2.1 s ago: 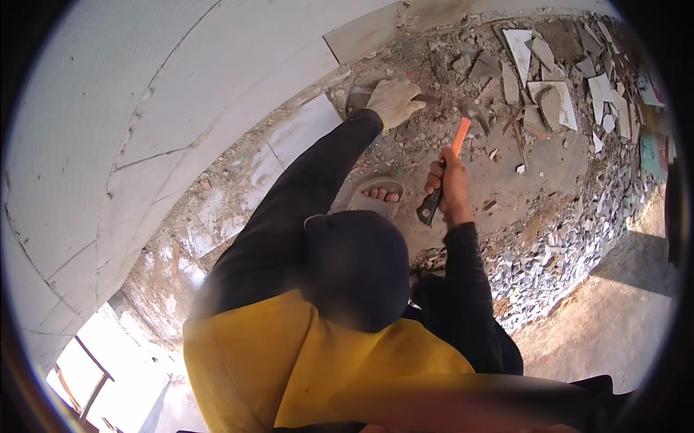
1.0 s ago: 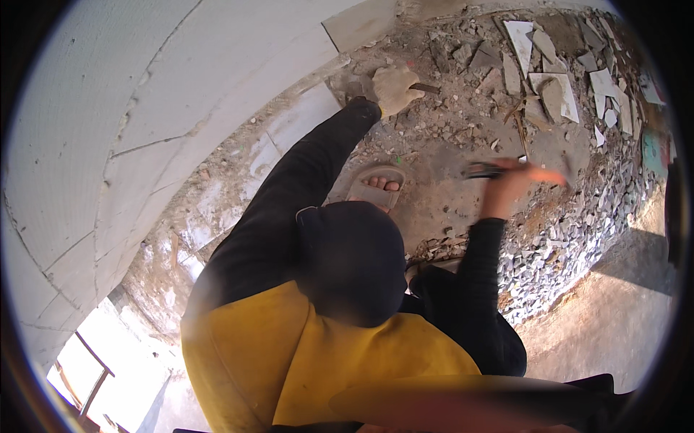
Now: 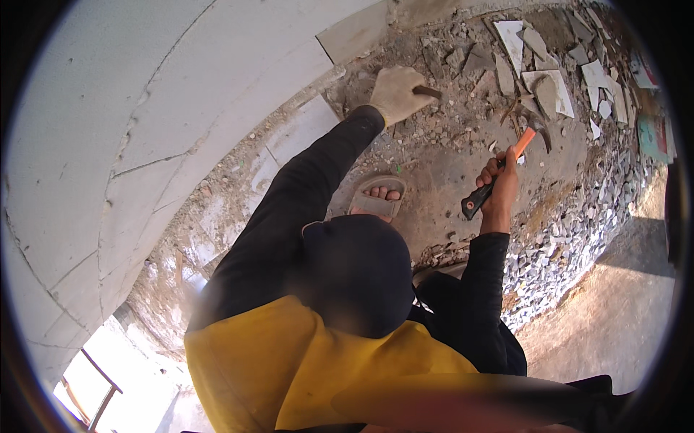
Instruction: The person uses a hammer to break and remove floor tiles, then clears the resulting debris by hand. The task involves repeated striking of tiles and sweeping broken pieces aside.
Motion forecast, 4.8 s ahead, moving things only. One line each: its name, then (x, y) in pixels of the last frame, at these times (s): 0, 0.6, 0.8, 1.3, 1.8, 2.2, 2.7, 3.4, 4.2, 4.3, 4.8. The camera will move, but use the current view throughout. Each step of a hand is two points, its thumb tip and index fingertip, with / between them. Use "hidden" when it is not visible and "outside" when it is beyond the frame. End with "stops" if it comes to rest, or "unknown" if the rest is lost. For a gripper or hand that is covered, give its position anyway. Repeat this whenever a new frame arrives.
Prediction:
claw hammer with orange and black handle: (511, 159) (505, 155) (545, 172) (521, 162) (498, 150) (447, 155) (544, 193) (552, 186) (517, 161) (522, 159) (481, 152)
steel chisel: (406, 88) (394, 81) (402, 86) (399, 82) (400, 82) (399, 81) (399, 82) (406, 113) (419, 130) (425, 134) (388, 115)
left hand: (429, 101)/(419, 94) (422, 88)/(407, 85) (424, 97)/(410, 92) (423, 90)/(412, 85) (424, 90)/(411, 85) (424, 92)/(411, 87) (423, 91)/(408, 86) (426, 123)/(415, 114) (448, 135)/(434, 127) (453, 139)/(441, 129) (419, 116)/(398, 104)
right hand: (512, 149)/(498, 158) (505, 147)/(488, 158) (552, 163)/(531, 165) (519, 160)/(503, 163) (496, 149)/(480, 159) (503, 146)/(484, 147) (555, 176)/(532, 163) (562, 173)/(548, 172) (521, 148)/(502, 153) (526, 150)/(506, 152) (487, 143)/(464, 145)

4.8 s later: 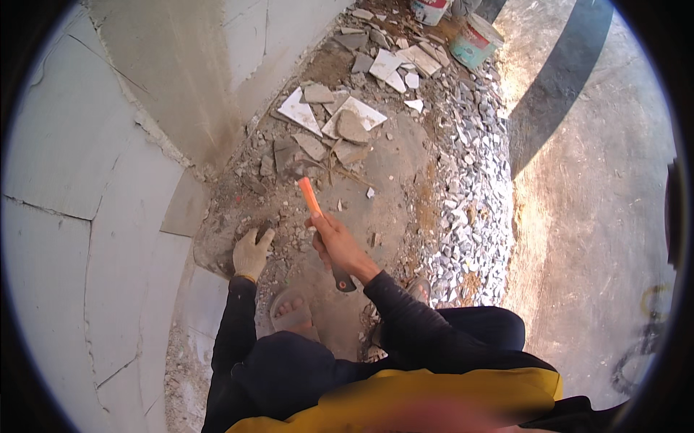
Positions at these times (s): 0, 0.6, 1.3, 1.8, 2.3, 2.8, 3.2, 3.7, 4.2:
claw hammer with orange and black handle: (321, 224) (366, 188) (404, 155) (423, 140) (416, 138) (390, 151) (340, 227) (329, 239) (380, 185)
left hand: (271, 232)/(254, 232) (273, 229)/(259, 229) (280, 231)/(270, 235) stops
right hand: (317, 215)/(308, 229) (362, 178)/(353, 192) (390, 141)/(383, 155) (411, 130)/(399, 137) (408, 129)/(401, 140) (386, 154)/(380, 163) (336, 226)/(340, 240) (329, 218)/(329, 230) (376, 168)/(368, 182)

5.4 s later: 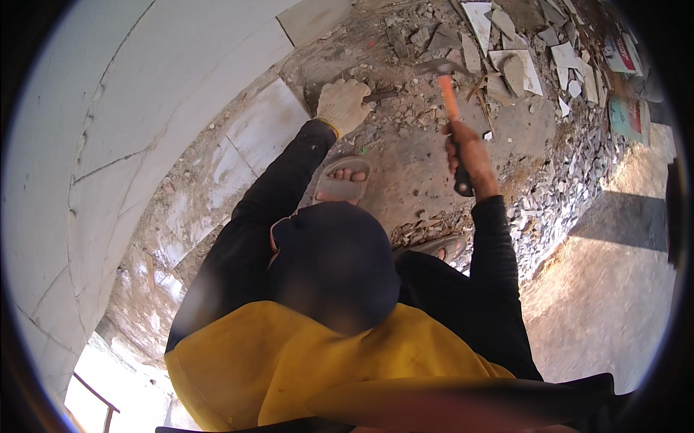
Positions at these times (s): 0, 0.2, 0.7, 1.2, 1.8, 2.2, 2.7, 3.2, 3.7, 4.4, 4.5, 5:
claw hammer with orange and black handle: (455, 124) (528, 130) (510, 134) (448, 139) (447, 146) (443, 146) (447, 162) (447, 159) (448, 159) stops
large white tile piece: hidden hidden (279, 148) (279, 148) (276, 162) (295, 141) (456, 45) (438, 24) stops
white tile piece: hidden hidden (263, 111) (263, 111) (263, 111) (269, 115) (277, 120) (306, 93) (485, 51) stops
small brown mortar piece: hidden hidden hidden hidden hidden hidden (300, 158) (300, 158) (296, 169) (291, 184) (289, 183) (453, 56)
left hand: (367, 108)/(365, 95) (369, 107)/(366, 95) (362, 109)/(359, 100) (358, 135)/(356, 117) (320, 150)/(317, 144) (331, 112)/(311, 110) (300, 127)/(312, 104) (336, 85)/(339, 72) (333, 124)/(314, 92) (297, 187)/(293, 171) (294, 186)/(290, 172) (302, 119)/(298, 93)
right hand: (457, 124)/(446, 137) (533, 122)/(515, 117) (506, 124)/(493, 133) (447, 129)/(441, 148) (444, 135)/(437, 152) (439, 137)/(431, 154) (450, 154)/(434, 168) (448, 151)/(433, 168) (447, 152)/(435, 169) (452, 150)/(437, 164) (452, 150)/(437, 164) (452, 150)/(442, 167)

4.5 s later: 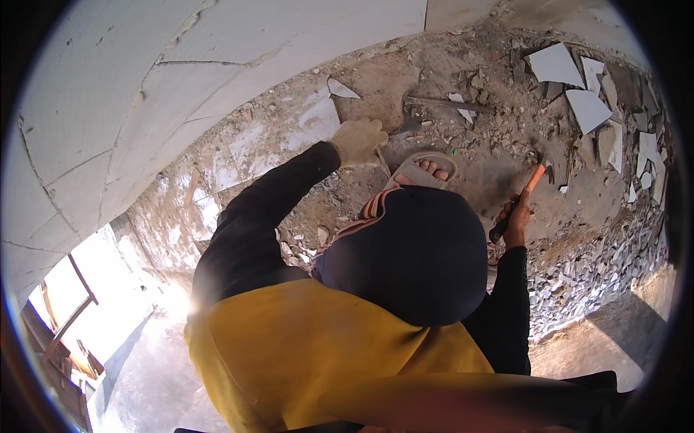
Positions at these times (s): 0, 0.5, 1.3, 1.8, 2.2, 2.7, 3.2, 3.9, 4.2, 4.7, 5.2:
claw hammer with orange and black handle: (525, 194) (525, 194) (525, 192) (535, 175) (505, 183) (503, 180) (507, 174) (565, 189) (498, 171) (502, 166) (490, 167)
small brown mortar piece: (374, 154) (566, 103) stops
left hand: (375, 159)/(377, 144) (412, 99)/(416, 74) (487, 120)/(488, 98) (483, 126)/(482, 115) (482, 112)/(482, 102) (479, 113)/(481, 103) (479, 116)/(475, 104) (472, 116)/(467, 104) (471, 114)/(466, 102) (468, 115)/(464, 102) (458, 112)/(456, 102)
right hand: (528, 188)/(509, 195) (527, 188)/(511, 200) (525, 184)/(512, 191) (537, 172)/(525, 176) (503, 178)/(494, 189) (509, 174)/(501, 185) (503, 170)/(494, 183) (569, 180)/(555, 183) (517, 170)/(506, 179) (514, 162)/(504, 174) (503, 160)/(492, 175)

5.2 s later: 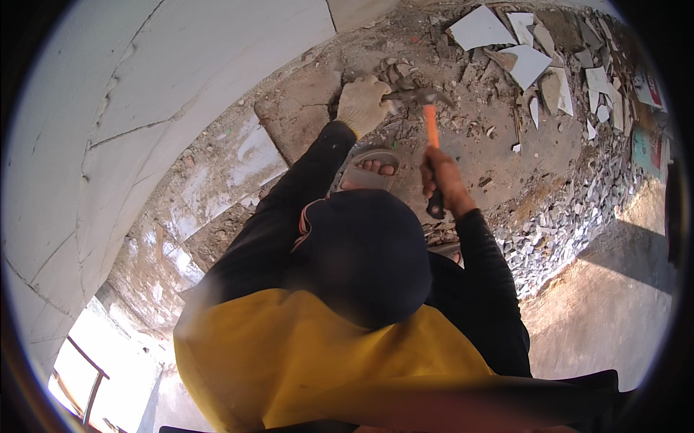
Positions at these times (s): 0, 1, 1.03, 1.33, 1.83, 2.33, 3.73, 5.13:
claw hammer with orange and black handle: (434, 149) (452, 150) (453, 149) (448, 147) (444, 145) (446, 145) (437, 142) (439, 142)
steel chisel: (369, 101) (350, 131) stops
grey-brown mortar slab: (320, 89) (320, 89) (320, 89) (321, 83) (353, 89) (499, 40) (539, 53) (539, 53)
tan mortar slab: (298, 128) (298, 128) (298, 128) (298, 128) (298, 128) (298, 128) (488, 30) (493, 20)
left hand: (389, 103)/(385, 94) (373, 134)/(371, 118) (371, 136)/(370, 119) (321, 94)/(298, 71) (348, 98)/(325, 89) (459, 39)/(453, 18) (430, 54)/(423, 22) (389, 182)/(402, 165)

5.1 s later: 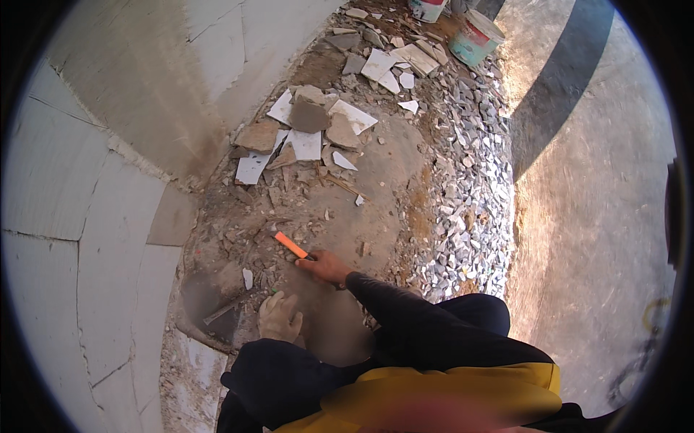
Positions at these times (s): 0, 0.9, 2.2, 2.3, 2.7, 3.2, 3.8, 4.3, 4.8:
left hand: (298, 315)/(294, 298) (298, 315)/(295, 300) (299, 314)/(295, 298) (299, 314)/(295, 298) (300, 314)/(295, 300) (301, 313)/(296, 297) (303, 309)/(298, 294) (284, 311)/(276, 297) (189, 293)/(170, 308)
right hand: (298, 262)/(309, 266) (298, 264)/(308, 264) (298, 264)/(308, 265) (298, 268)/(309, 263) (273, 207)/(262, 197) (588, 342)/(561, 145) (576, 222)/(527, 183) (315, 246)/(325, 238) (310, 251)/(319, 250)

